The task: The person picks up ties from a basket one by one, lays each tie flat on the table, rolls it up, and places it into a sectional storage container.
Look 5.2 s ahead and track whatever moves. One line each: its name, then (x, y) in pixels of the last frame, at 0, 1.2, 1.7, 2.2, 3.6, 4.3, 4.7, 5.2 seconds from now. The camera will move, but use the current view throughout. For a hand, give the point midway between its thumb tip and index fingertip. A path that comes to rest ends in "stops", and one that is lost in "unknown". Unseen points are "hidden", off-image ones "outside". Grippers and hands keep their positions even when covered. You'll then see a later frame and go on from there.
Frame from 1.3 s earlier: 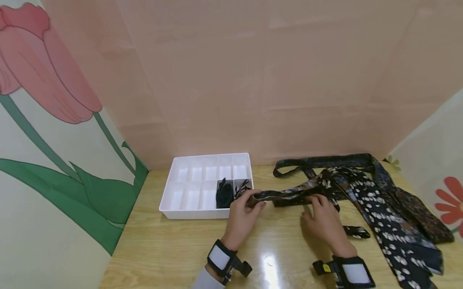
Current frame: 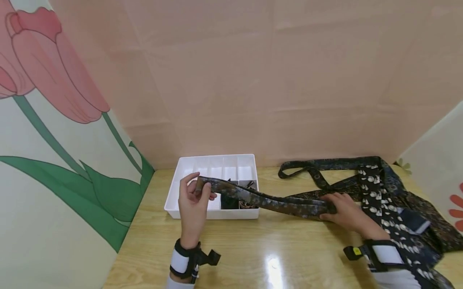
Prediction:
brown tie with blue flowers: (289, 206) (270, 216) (276, 219) (266, 224) (263, 243) (264, 250) (266, 247) (264, 246)
left hand: (217, 179) (182, 189) (177, 189) (166, 191) (148, 212) (161, 229) (164, 230) (158, 229)
right hand: (332, 208) (360, 216) (384, 212) (360, 231) (376, 227) (382, 237) (414, 237) (397, 224)

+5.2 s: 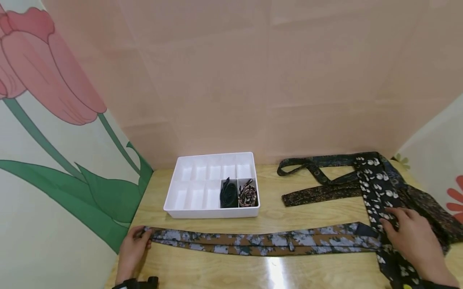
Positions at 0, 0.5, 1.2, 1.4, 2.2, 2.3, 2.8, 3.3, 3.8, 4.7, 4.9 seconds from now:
brown tie with blue flowers: (264, 244) (263, 244) (264, 240) (262, 241) (269, 241) (269, 240) (272, 240) (275, 240) (276, 239) (279, 239) (280, 239)
left hand: (158, 229) (159, 232) (163, 232) (163, 233) (172, 232) (172, 231) (175, 233) (191, 235) (189, 240) (197, 239) (198, 241)
right hand: (396, 219) (371, 231) unknown

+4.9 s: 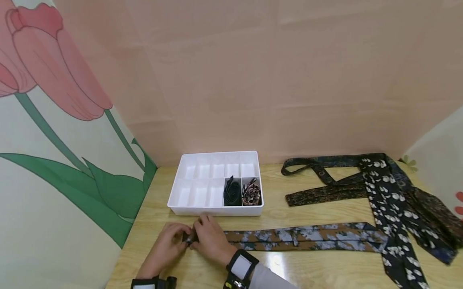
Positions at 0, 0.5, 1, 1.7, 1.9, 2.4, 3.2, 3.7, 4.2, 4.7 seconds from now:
left hand: (201, 238) (204, 241) (213, 241) (217, 242) (220, 242) (220, 241) (225, 242) (228, 244) stops
right hand: (204, 239) (208, 239) (213, 240) (219, 240) (220, 240) (226, 239) (230, 240) (230, 242) (232, 245) (233, 246)

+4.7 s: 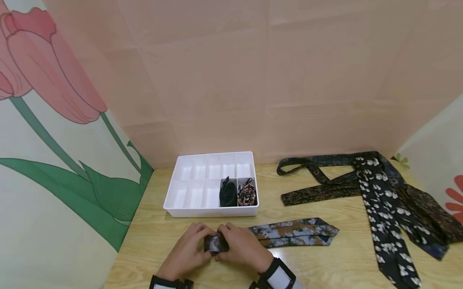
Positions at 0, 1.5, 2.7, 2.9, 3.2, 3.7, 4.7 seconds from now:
brown tie with blue flowers: (272, 235) (268, 234) (225, 242) (225, 244) (227, 242) (226, 245) (230, 246)
left hand: (225, 243) (229, 242) (233, 244) (234, 247) (235, 246) (238, 247) (243, 246)
right hand: (230, 246) (233, 244) (238, 245) (237, 247) (241, 246) (241, 247) (247, 245)

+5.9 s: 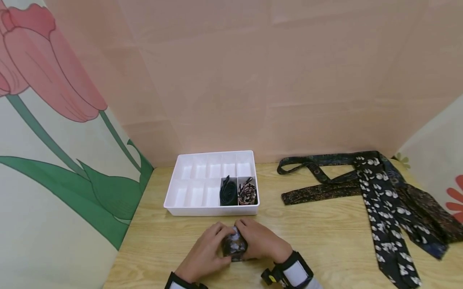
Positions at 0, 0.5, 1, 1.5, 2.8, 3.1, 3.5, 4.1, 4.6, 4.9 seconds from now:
brown tie with blue flowers: (234, 244) (233, 245) (234, 246) (235, 243) (239, 237) (222, 223) (205, 190) (212, 189) stops
left hand: (246, 244) (247, 246) (250, 247) (249, 239) (255, 236) (239, 222) (220, 190) (224, 189) stops
right hand: (248, 245) (248, 246) (249, 247) (253, 247) (260, 234) (258, 230) (258, 235) stops

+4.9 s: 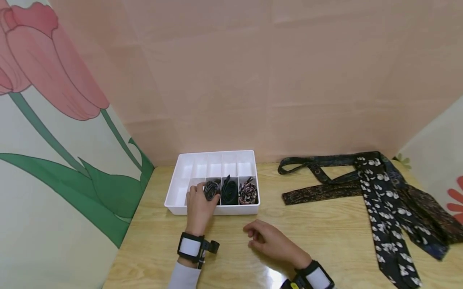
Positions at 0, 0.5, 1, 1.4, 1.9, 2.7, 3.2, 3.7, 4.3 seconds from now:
black tie with white flowers: (381, 208) (381, 208) (381, 208) (381, 208) (377, 202) (377, 202) (374, 201) (337, 217) (329, 238)
left hand: (224, 191) (223, 194) (219, 198) (237, 211) (236, 218) (244, 226) (258, 231) (278, 218) (261, 224)
right hand: (258, 237) (258, 237) (287, 205) (319, 192) (395, 187) (392, 185) (324, 203) (280, 225) (277, 238)

